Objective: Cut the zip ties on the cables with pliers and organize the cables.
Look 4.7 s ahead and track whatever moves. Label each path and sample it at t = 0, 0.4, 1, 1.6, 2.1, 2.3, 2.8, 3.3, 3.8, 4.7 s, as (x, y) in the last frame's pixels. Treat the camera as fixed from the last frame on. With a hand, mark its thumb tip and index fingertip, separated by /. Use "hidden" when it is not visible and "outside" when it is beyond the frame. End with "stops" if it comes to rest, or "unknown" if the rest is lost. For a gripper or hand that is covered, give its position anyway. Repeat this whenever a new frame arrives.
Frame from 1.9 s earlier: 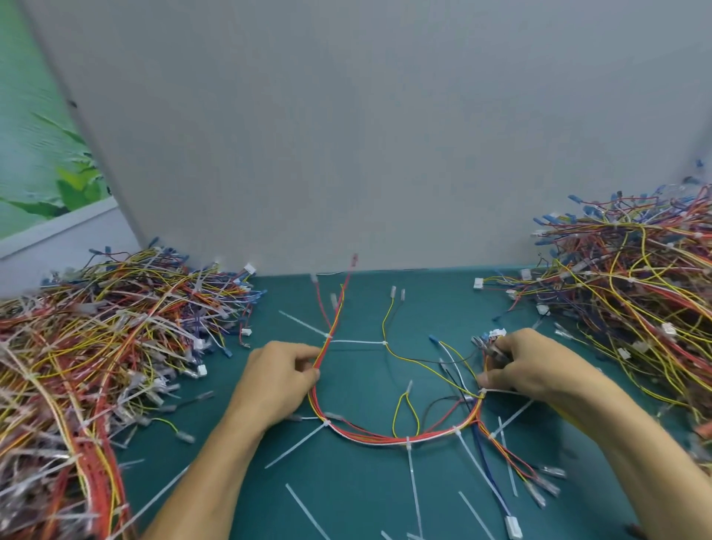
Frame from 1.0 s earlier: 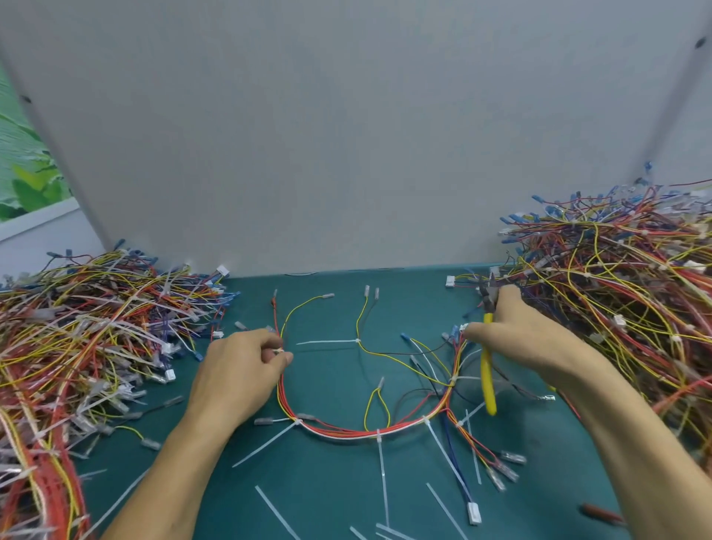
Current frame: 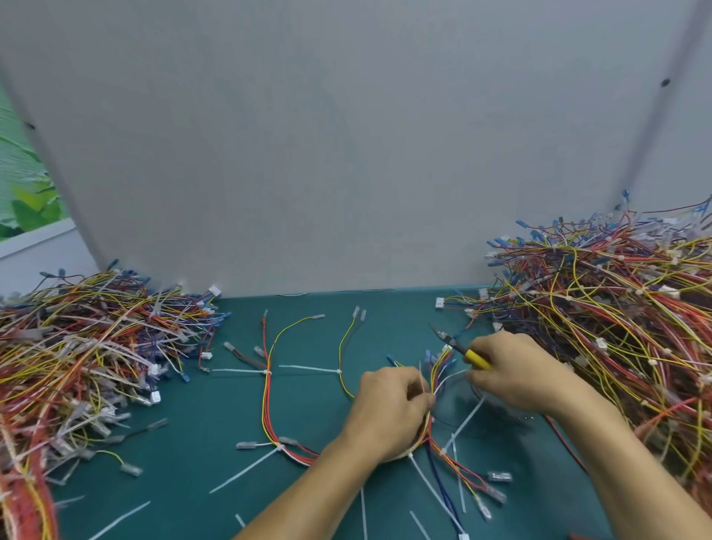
red, yellow and white wire harness: (362, 462) (366, 469) (371, 472) (371, 471) (371, 471) (372, 471) (372, 471) (369, 467) (344, 474) (351, 472)
yellow-handled cutting pliers: (473, 356) (481, 401) (476, 412) (473, 409) (472, 409) (471, 410) (473, 414) (490, 403) (500, 405) (494, 449)
bunch of white zip tie tails: (423, 379) (407, 389) (408, 393) (407, 390) (407, 390) (408, 389) (408, 390) (398, 380) (446, 433) (416, 404)
left hand: (431, 391)/(427, 396) (415, 400)/(422, 405) (416, 400)/(421, 402) (416, 399)/(421, 403) (416, 396)/(422, 402) (416, 397)/(422, 402) (416, 396)/(423, 401) (397, 385)/(412, 378) (459, 439)/(460, 420) (439, 422)/(436, 424)
right hand: (468, 369)/(477, 371) (483, 401)/(481, 401) (484, 404)/(474, 399) (482, 397)/(472, 392) (484, 397)/(468, 389) (480, 396)/(465, 389) (488, 406)/(478, 402) (493, 398)/(494, 393) (501, 409)/(510, 409) (513, 454)/(523, 454)

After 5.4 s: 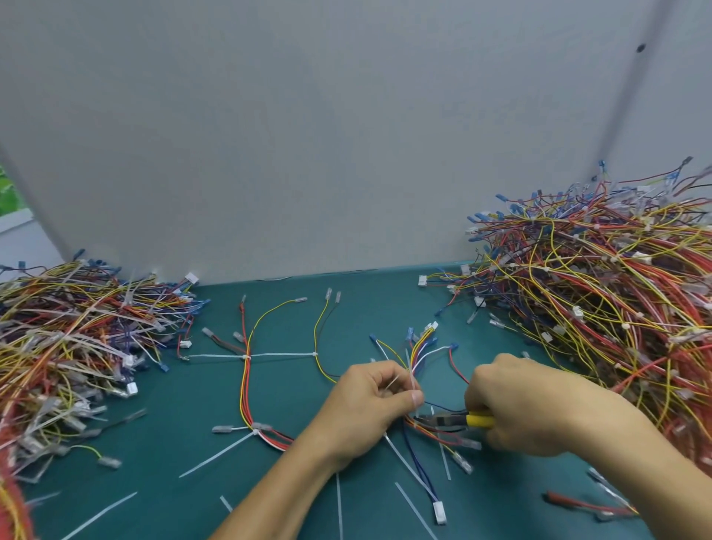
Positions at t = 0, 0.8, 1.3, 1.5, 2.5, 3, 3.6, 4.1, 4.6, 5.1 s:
red, yellow and white wire harness: (334, 451) (335, 449) (336, 447) (336, 447) (337, 442) (336, 441) (347, 441) (344, 444) stops
yellow-handled cutting pliers: (469, 420) (464, 417) (462, 388) (458, 391) (456, 401) (452, 402) (440, 412) (431, 414) (428, 418) (428, 422)
bunch of white zip tie tails: (397, 381) (394, 377) (356, 338) (349, 334) (388, 444) (363, 404) (352, 386) (351, 389) stops
left hand: (423, 394)/(419, 399) (417, 390)/(413, 393) (374, 350)/(374, 354) (354, 349)/(361, 339) (373, 430)/(402, 415) (381, 410)/(378, 418) (376, 408)/(370, 410) stops
right hand: (490, 420)/(497, 418) (489, 413)/(496, 414) (483, 397)/(483, 392) (477, 399)/(476, 393) (473, 406)/(476, 405) (469, 405)/(470, 404) (462, 410)/(441, 404) (450, 406)/(441, 407) (446, 403)/(438, 410) (451, 407)/(443, 412)

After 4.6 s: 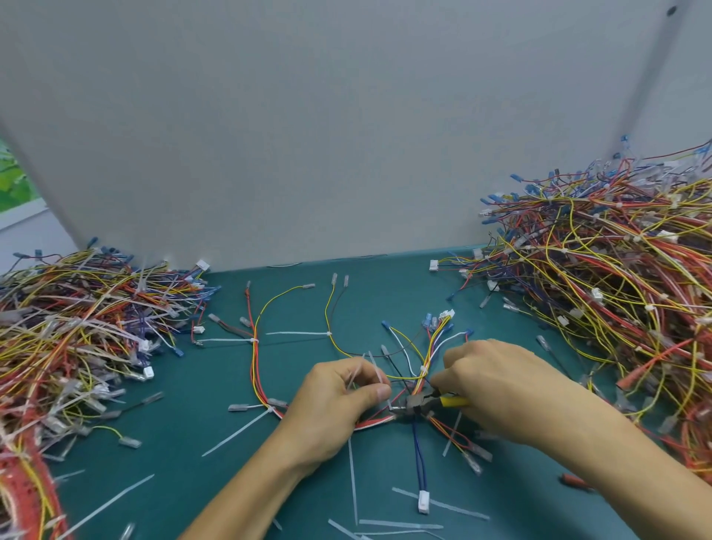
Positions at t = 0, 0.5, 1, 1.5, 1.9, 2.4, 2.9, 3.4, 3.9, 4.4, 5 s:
red, yellow and white wire harness: (358, 426) (357, 428) (347, 426) (348, 424) (355, 424) (354, 419) (343, 424) (341, 424) (341, 426) (338, 429) (333, 428)
yellow-handled cutting pliers: (442, 401) (442, 405) (426, 396) (404, 387) (384, 392) (385, 389) (403, 406) (395, 408) (393, 408) (392, 414) (361, 419)
bunch of white zip tie tails: (363, 374) (362, 375) (298, 320) (337, 434) (341, 463) (332, 407) (329, 379) (329, 378) (329, 379) (327, 379) (244, 342)
left hand: (386, 387)/(386, 394) (387, 389)/(387, 398) (307, 346)/(318, 331) (321, 433)/(348, 422) (324, 450)/(349, 451) (352, 407)/(345, 413) (341, 393)/(335, 404) (343, 393)/(335, 405) (342, 394)/(335, 406) (344, 393)/(337, 403) (255, 343)/(266, 345)
right hand: (460, 387)/(452, 393) (465, 391)/(457, 395) (429, 386)/(434, 389) (414, 383)/(411, 385) (385, 395)/(386, 394) (385, 398)/(391, 397) (429, 392)/(429, 391) (422, 390)/(416, 394) (422, 388)/(414, 397) (426, 391)/(417, 399) (377, 408)/(371, 411)

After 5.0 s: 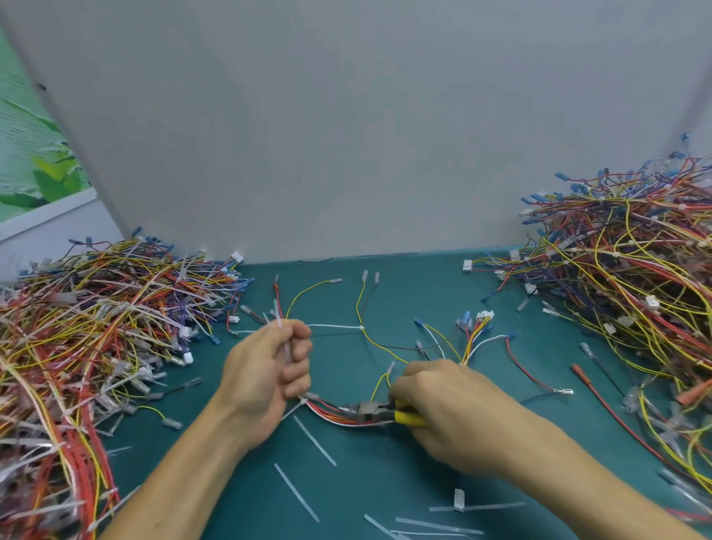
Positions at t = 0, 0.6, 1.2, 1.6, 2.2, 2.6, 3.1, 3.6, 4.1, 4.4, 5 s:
red, yellow and white wire harness: (369, 423) (403, 415) (417, 434) (409, 431) (402, 436) (401, 437) (404, 437) (403, 442) (410, 433) (469, 466) (494, 486)
yellow-handled cutting pliers: (397, 415) (438, 407) (421, 414) (407, 423) (397, 420) (395, 420) (397, 420) (397, 425) (386, 424) (450, 442) (427, 410)
bunch of white zip tie tails: (283, 332) (323, 388) (354, 384) (345, 367) (341, 364) (342, 364) (342, 364) (340, 360) (254, 315) (311, 366) (334, 380)
left hand: (292, 334)/(305, 336) (327, 396)/(346, 372) (361, 402)/(351, 416) (355, 377)/(340, 400) (352, 374)/(334, 388) (351, 375)/(334, 390) (353, 376)/(334, 391) (353, 372)/(334, 388) (261, 331)/(265, 329) (310, 379)/(320, 359) (351, 388)/(339, 405)
right hand: (414, 406)/(407, 409) (458, 400)/(448, 402) (432, 419)/(437, 404) (399, 414)/(414, 405) (392, 408)/(412, 408) (391, 406)/(406, 402) (403, 404)/(410, 402) (406, 410)/(411, 408) (388, 419)/(385, 405) (467, 456)/(451, 448) (426, 433)/(430, 410)

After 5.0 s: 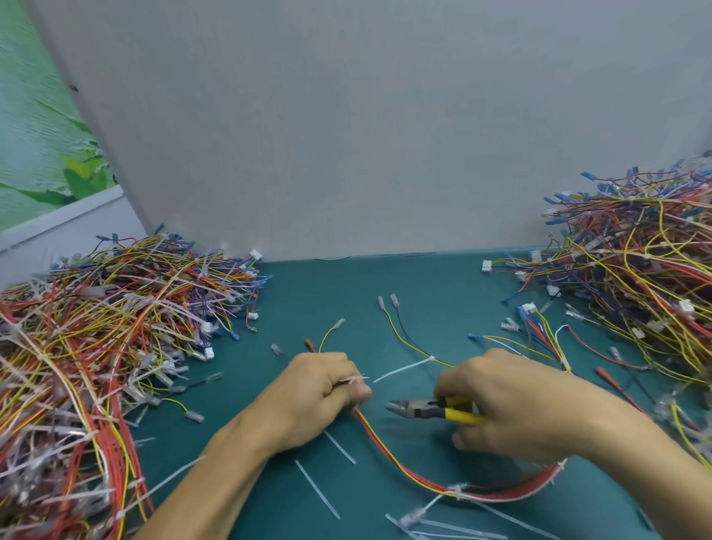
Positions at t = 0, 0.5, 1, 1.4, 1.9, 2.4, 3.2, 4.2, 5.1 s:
red, yellow and white wire harness: (517, 492) (520, 500) (514, 502) (517, 501) (516, 500) (519, 496) (516, 507) (519, 504) (521, 504)
yellow-handled cutting pliers: (447, 412) (426, 424) (413, 425) (409, 428) (406, 428) (428, 390) (431, 374) (449, 389) (439, 394)
bunch of white zip tie tails: (353, 380) (360, 370) (357, 366) (357, 366) (356, 366) (327, 323) (379, 388) (363, 361) (363, 358)
left hand: (370, 387)/(357, 404) (369, 384)/(365, 399) (369, 383)/(350, 399) (370, 382)/(352, 397) (369, 380)/(352, 397) (334, 335)/(332, 360) (399, 390)/(401, 373) (385, 374)/(381, 390) (382, 369)/(374, 390)
right hand: (446, 435)/(450, 413) (440, 426)/(459, 422) (427, 425)/(438, 424) (426, 420)/(424, 420) (425, 417)/(414, 413) (434, 387)/(435, 382) (436, 387)/(429, 378) (467, 375)/(451, 378) (464, 379)/(447, 384)

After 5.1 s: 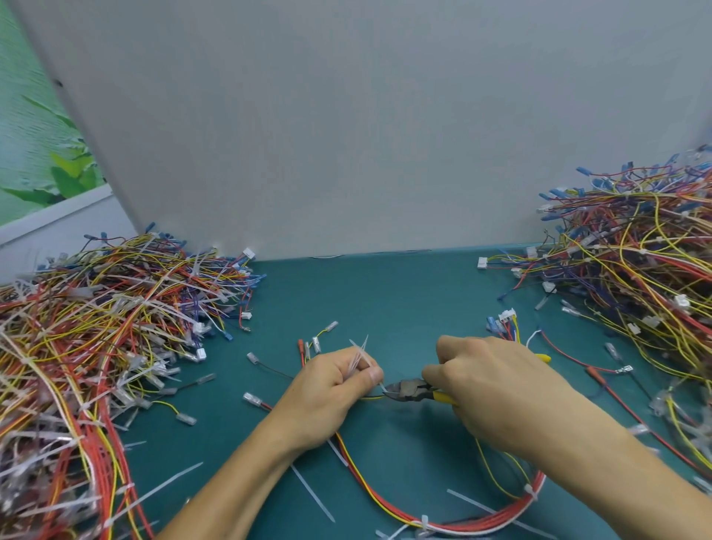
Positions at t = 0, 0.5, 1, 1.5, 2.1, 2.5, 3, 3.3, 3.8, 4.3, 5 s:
red, yellow and white wire harness: (521, 503) (522, 503) (519, 503) (514, 501) (512, 499) (487, 432) (445, 367) (442, 369) (431, 429) (428, 430) (424, 335)
yellow-handled cutting pliers: (436, 392) (431, 394) (429, 388) (534, 334) (521, 347) (558, 319) (563, 298) (558, 299) (507, 311) (520, 317) (538, 304)
bunch of white zip tie tails: (359, 356) (358, 356) (349, 345) (455, 454) outside outside outside hidden hidden hidden hidden
left hand: (379, 368)/(371, 389) (379, 368)/(367, 387) (369, 355)/(364, 373) (444, 452)/(444, 483) (387, 437)/(366, 437) (359, 411)/(330, 394) (306, 322)/(294, 303) (304, 321)/(295, 299) (337, 339)/(348, 310) (331, 336)/(336, 303) (336, 363)/(338, 329)
right hand: (462, 377)/(444, 382) (459, 380)/(442, 383) (446, 380)/(430, 376) (509, 348)/(537, 342) (519, 379)/(530, 367) (529, 319)/(540, 320) (522, 283)/(533, 273) (516, 282)/(528, 274) (465, 310)/(467, 295) (473, 310)/(478, 296) (515, 274)/(523, 272)

